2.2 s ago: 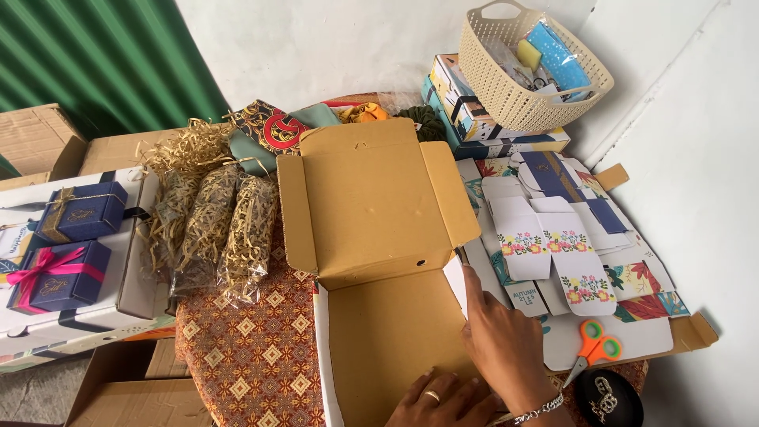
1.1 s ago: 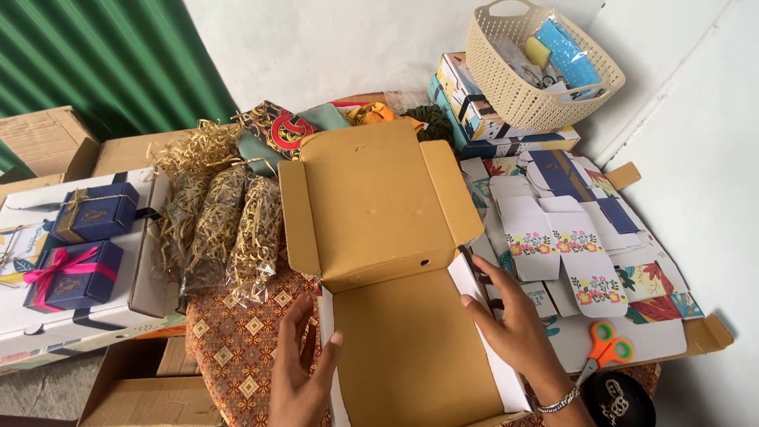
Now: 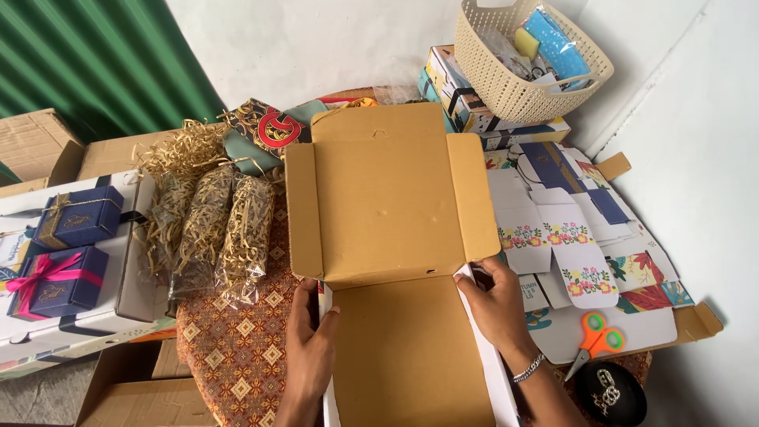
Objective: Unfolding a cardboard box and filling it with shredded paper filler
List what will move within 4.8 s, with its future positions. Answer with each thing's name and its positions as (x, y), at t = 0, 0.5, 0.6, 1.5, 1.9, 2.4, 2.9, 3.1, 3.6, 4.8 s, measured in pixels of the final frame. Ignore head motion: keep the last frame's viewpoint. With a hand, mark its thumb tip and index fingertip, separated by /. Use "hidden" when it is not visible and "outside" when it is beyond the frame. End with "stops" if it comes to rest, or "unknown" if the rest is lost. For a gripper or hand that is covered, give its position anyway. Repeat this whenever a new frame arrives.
open brown cardboard box: (394, 275) (395, 281) (393, 280) (397, 278) (398, 277) (378, 285) (375, 287) (382, 287) (403, 286) (401, 291)
left hand: (334, 311)/(329, 287) (335, 315)/(317, 280) (340, 335)/(317, 296) (329, 415)/(321, 353) (336, 364)/(319, 304) (303, 297)/(311, 305) (317, 296)/(318, 296) (327, 297)/(319, 310) (352, 286)/(338, 251) (259, 295)/(258, 275)
right hand: (459, 276)/(466, 282) (458, 273)/(462, 279) (457, 273)/(461, 278) (458, 273)/(472, 286) (458, 271)/(464, 279) (443, 283)/(452, 290) (442, 276)/(450, 282) (446, 275)/(456, 251) (471, 275)/(479, 240) (482, 272)/(480, 250)

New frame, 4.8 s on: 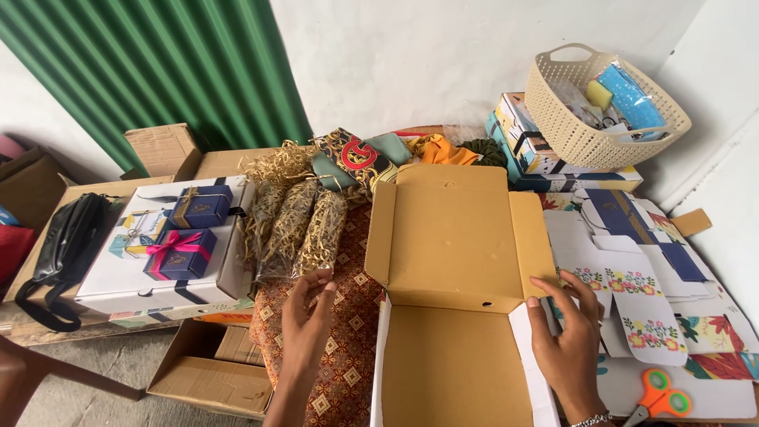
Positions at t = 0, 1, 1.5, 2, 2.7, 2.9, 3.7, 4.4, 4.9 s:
clear plastic bag: (321, 234) (321, 234) (321, 234) (334, 227) (357, 209) (416, 213) (475, 249) (455, 268) (418, 252)
bunch of shredded paper filler: (323, 231) (323, 231) (323, 231) (334, 225) (356, 209) (415, 213) (475, 250) (454, 269) (418, 253)
left hand: (330, 288)/(330, 273) (341, 286)/(336, 258) (306, 273)/(313, 242) (346, 271)/(325, 235) (359, 263)/(320, 218) (410, 274)/(370, 216) (484, 316)/(439, 234) (462, 285)/(454, 248) (417, 262)/(383, 242)
right hand: (534, 302)/(534, 282) (528, 306)/(529, 290) (527, 305)/(529, 291) (527, 307)/(529, 293) (527, 307)/(529, 294) (529, 308)/(531, 295) (486, 304)/(496, 260) (479, 314)/(479, 268) (478, 314)/(479, 312)

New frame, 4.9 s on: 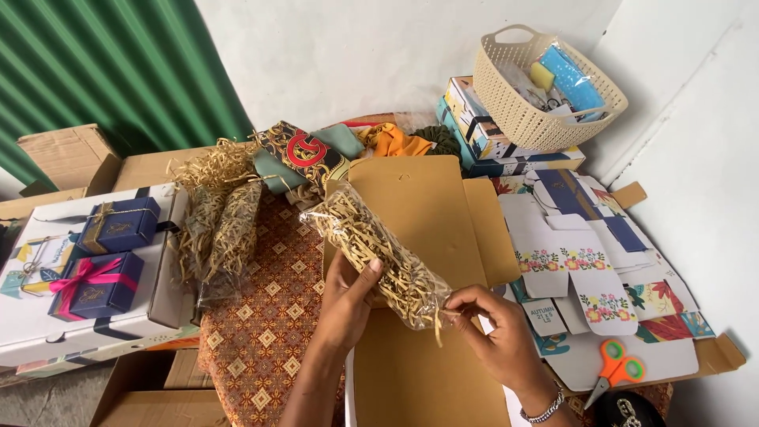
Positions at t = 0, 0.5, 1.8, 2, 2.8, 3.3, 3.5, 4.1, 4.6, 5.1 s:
clear plastic bag: (379, 257) (369, 256) (370, 260) (376, 259) (377, 262) (388, 269) (387, 267) (399, 274) (391, 278) (374, 272)
bunch of shredded paper filler: (379, 257) (369, 256) (368, 257) (374, 258) (375, 261) (388, 269) (387, 267) (399, 274) (391, 278) (384, 281)
left hand: (379, 265)/(341, 244) (355, 260)/(337, 243) (357, 268)/(326, 249) (365, 270)/(330, 254) (365, 272)/(326, 259) (377, 281)/(338, 259) (382, 282)/(347, 256) (400, 293)/(369, 250) (392, 288)/(351, 244) (367, 276)/(324, 250)
right hand: (449, 313)/(449, 312) (455, 311)/(450, 309) (474, 320)/(445, 321) (486, 310)/(469, 319) (464, 323)/(462, 306) (452, 327)/(454, 307) (448, 328)/(448, 292) (443, 334)/(441, 282) (442, 336)/(434, 328) (448, 341)/(433, 332)

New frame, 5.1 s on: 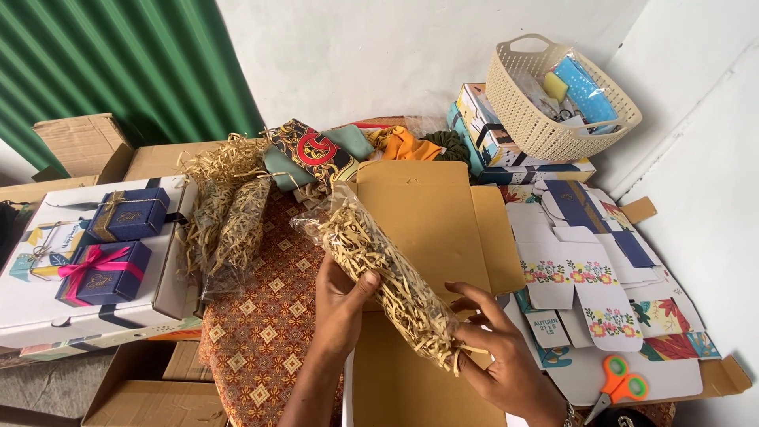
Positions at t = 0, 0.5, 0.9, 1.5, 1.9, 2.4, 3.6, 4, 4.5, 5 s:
clear plastic bag: (379, 274) (373, 271) (363, 286) (355, 261) (346, 256) (266, 259) (300, 286) (362, 288) (415, 274) (423, 270)
bunch of shredded paper filler: (389, 283) (403, 321) (401, 347) (401, 324) (409, 347) (400, 370) (415, 365) (432, 375) stops
left hand: (372, 278)/(329, 249) (367, 278)/(352, 231) (347, 265)/(355, 238) (374, 307)/(377, 235) (372, 288)/(361, 232) (239, 276)/(270, 217) (281, 281)/(316, 220) (353, 296)/(401, 247) (407, 309)/(432, 287) (413, 311)/(405, 320)
right hand: (450, 346)/(436, 337) (460, 376)/(448, 378) (451, 391)/(464, 393) (429, 386)/(444, 335) (449, 385)/(449, 364) (451, 390)/(458, 377) (439, 396)/(425, 343) (472, 391)/(442, 327) (465, 391)/(432, 357) (471, 352)/(470, 303)

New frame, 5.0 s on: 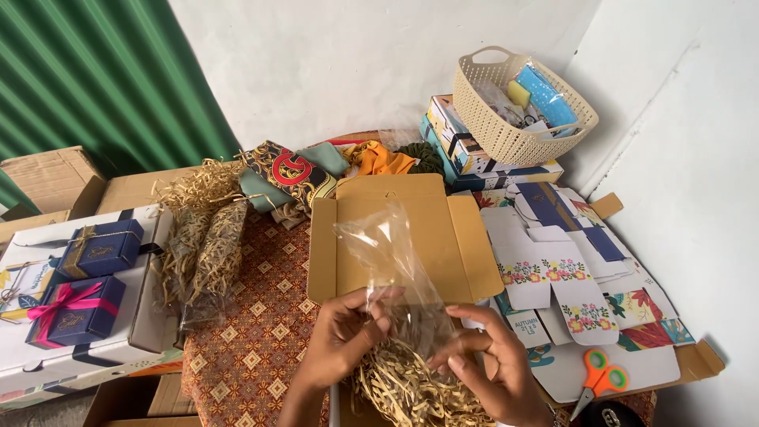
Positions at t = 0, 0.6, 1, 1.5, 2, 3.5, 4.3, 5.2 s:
clear plastic bag: (397, 282) (413, 323) (414, 336) (413, 340) (412, 340) (425, 355) (426, 308) (429, 329)
left hand: (390, 324)/(382, 334) (355, 299)/(361, 324) (346, 300)/(361, 326) (338, 295)/(347, 319) (370, 314)/(371, 336) (377, 299)/(385, 291) (389, 326)/(384, 258) (386, 341)/(414, 321)
right hand: (450, 359)/(446, 311) (463, 362)/(453, 315) (475, 362)/(465, 348) (474, 373)/(471, 366) (468, 389)/(457, 374) (489, 403)/(482, 406) (460, 364)/(445, 343) (459, 335)/(457, 317)

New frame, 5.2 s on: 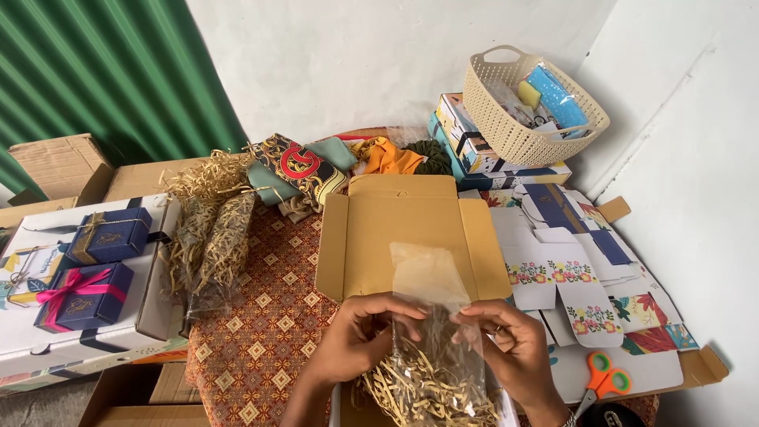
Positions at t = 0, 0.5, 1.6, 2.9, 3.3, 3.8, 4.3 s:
clear plastic bag: (435, 326) (439, 326) (431, 310) (431, 341) (426, 344) (428, 346) (428, 350)
left hand: (392, 337)/(420, 318) (416, 339)/(423, 303) (413, 328)/(418, 311) (409, 326)/(398, 271) (409, 323)/(402, 274) (410, 330)/(413, 292) (415, 326)/(426, 309)
right hand: (464, 333)/(463, 315) (455, 339)/(448, 316) (459, 331)/(446, 337) (460, 345)/(482, 302) (459, 340)/(450, 312) (460, 347)/(451, 304) (469, 353)/(453, 304)

